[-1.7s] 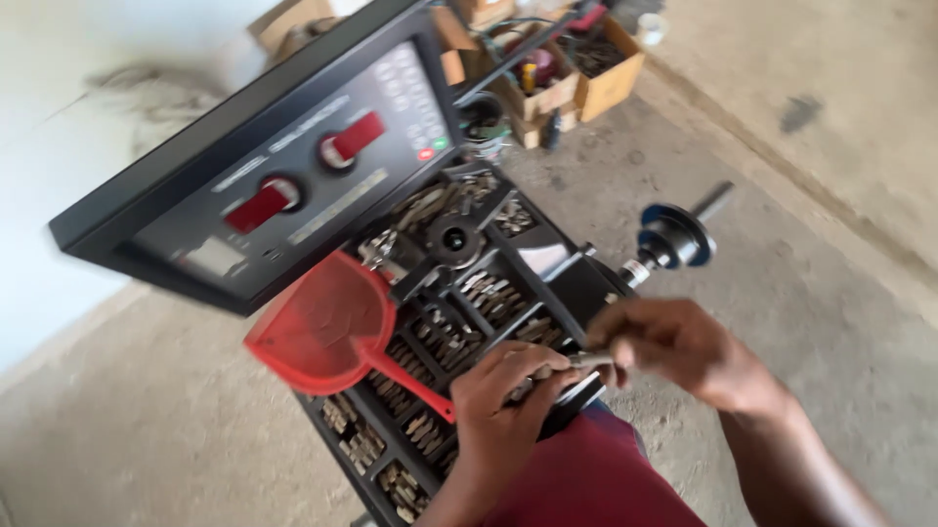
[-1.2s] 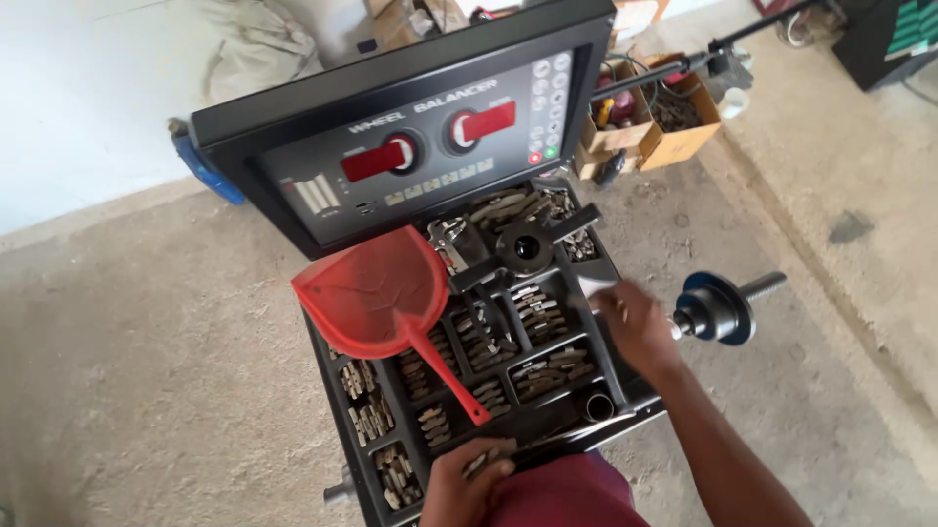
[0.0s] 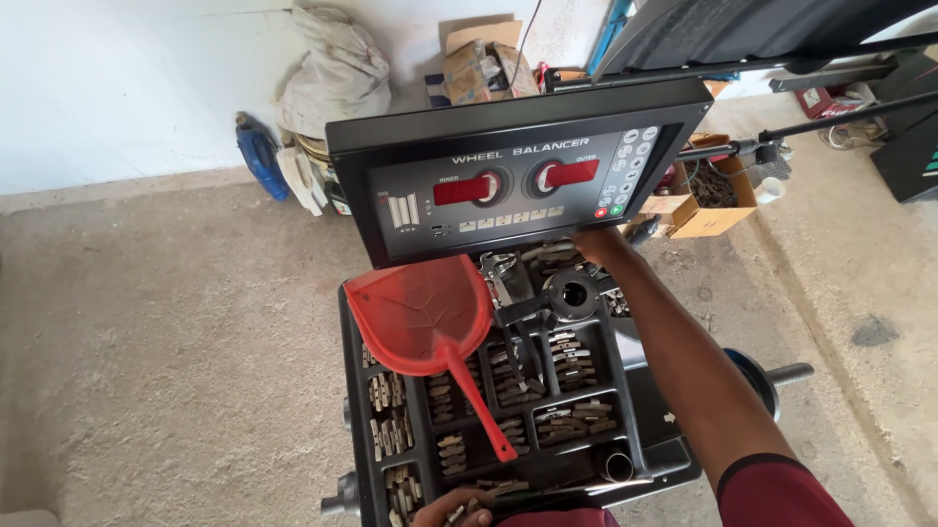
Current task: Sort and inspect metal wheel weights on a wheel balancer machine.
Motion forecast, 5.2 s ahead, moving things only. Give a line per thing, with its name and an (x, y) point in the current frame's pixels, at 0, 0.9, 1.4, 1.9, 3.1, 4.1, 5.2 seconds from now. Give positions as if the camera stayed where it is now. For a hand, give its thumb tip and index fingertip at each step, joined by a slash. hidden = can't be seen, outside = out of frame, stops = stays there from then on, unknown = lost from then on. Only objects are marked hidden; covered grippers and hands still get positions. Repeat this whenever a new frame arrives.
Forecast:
bunch of metal wheel weights: (460, 512) (460, 511) outside outside (601, 466) (501, 483) (447, 507)
metal wheel weight: hidden hidden hidden (583, 414) (665, 479) (629, 277) hidden
left hand: (486, 500)/(487, 493) (482, 499)/(492, 499) (459, 496)/(480, 485) (457, 480)/(485, 484) (648, 482)/(645, 441) (532, 490)/(527, 450) (475, 510)/(470, 482)
right hand: (569, 230)/(571, 227) (558, 236)/(561, 228) (639, 304)/(634, 296) (589, 426)/(594, 414) (692, 467)/(657, 470) (631, 291)/(628, 279) (572, 249)/(581, 220)

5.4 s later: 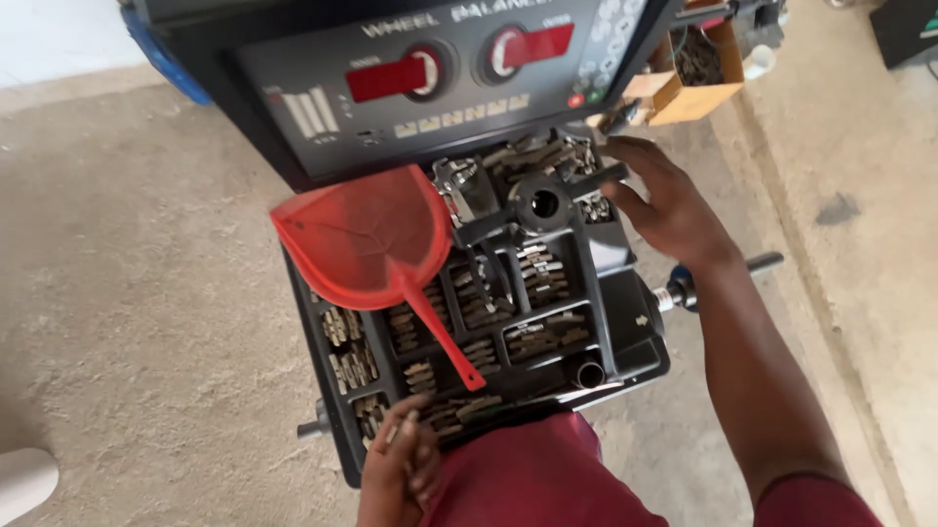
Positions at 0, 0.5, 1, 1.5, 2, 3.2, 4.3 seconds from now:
bunch of metal wheel weights: (409, 436) (426, 438) (436, 440) (435, 431) (422, 438) (429, 438) (555, 401)
metal wheel weight: hidden (557, 316) (560, 313) (566, 311) (603, 132) hidden hidden
metal wheel weight: hidden hidden hidden hidden hidden (521, 330) (668, 385)
left hand: (421, 423)/(428, 402) (408, 408)/(429, 406) (410, 405)/(448, 402) (419, 402)/(446, 401) (400, 410)/(427, 403) (416, 403)/(432, 406) (618, 402)/(609, 357)
right hand: (601, 191)/(603, 154) (567, 324)/(573, 319) (568, 324)/(578, 315) (582, 310)/(582, 309) (598, 145)/(595, 133) (554, 319)/(551, 317) (728, 398)/(717, 386)

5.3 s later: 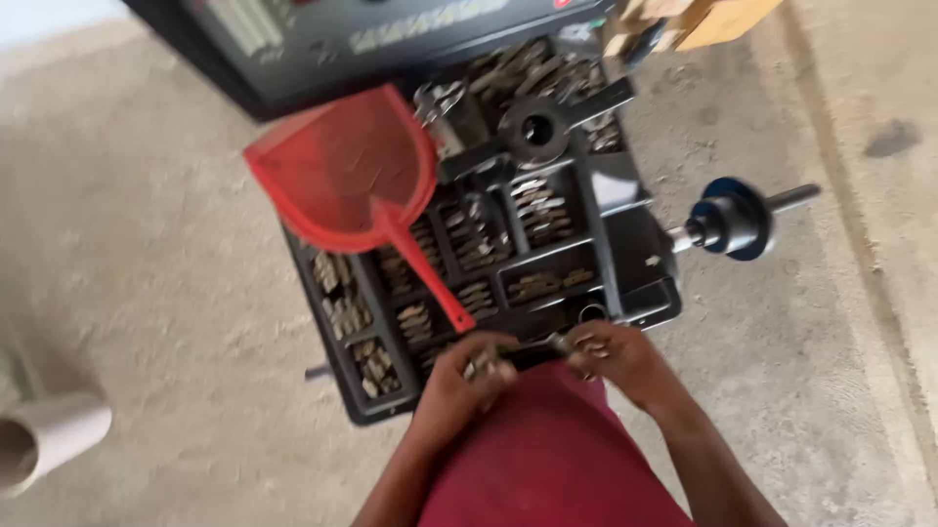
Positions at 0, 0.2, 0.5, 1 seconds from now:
bunch of metal wheel weights: (484, 366) (484, 370) (481, 368) (398, 368)
metal wheel weight: (564, 346) (583, 332) (586, 324) (520, 333)
left hand: (511, 370)/(516, 348) (451, 325)/(505, 330) (430, 318)/(511, 318) (398, 354)/(412, 356)
right hand: (570, 368)/(564, 353) (595, 334)/(584, 322) (604, 327)/(595, 312) (530, 336)/(527, 326)

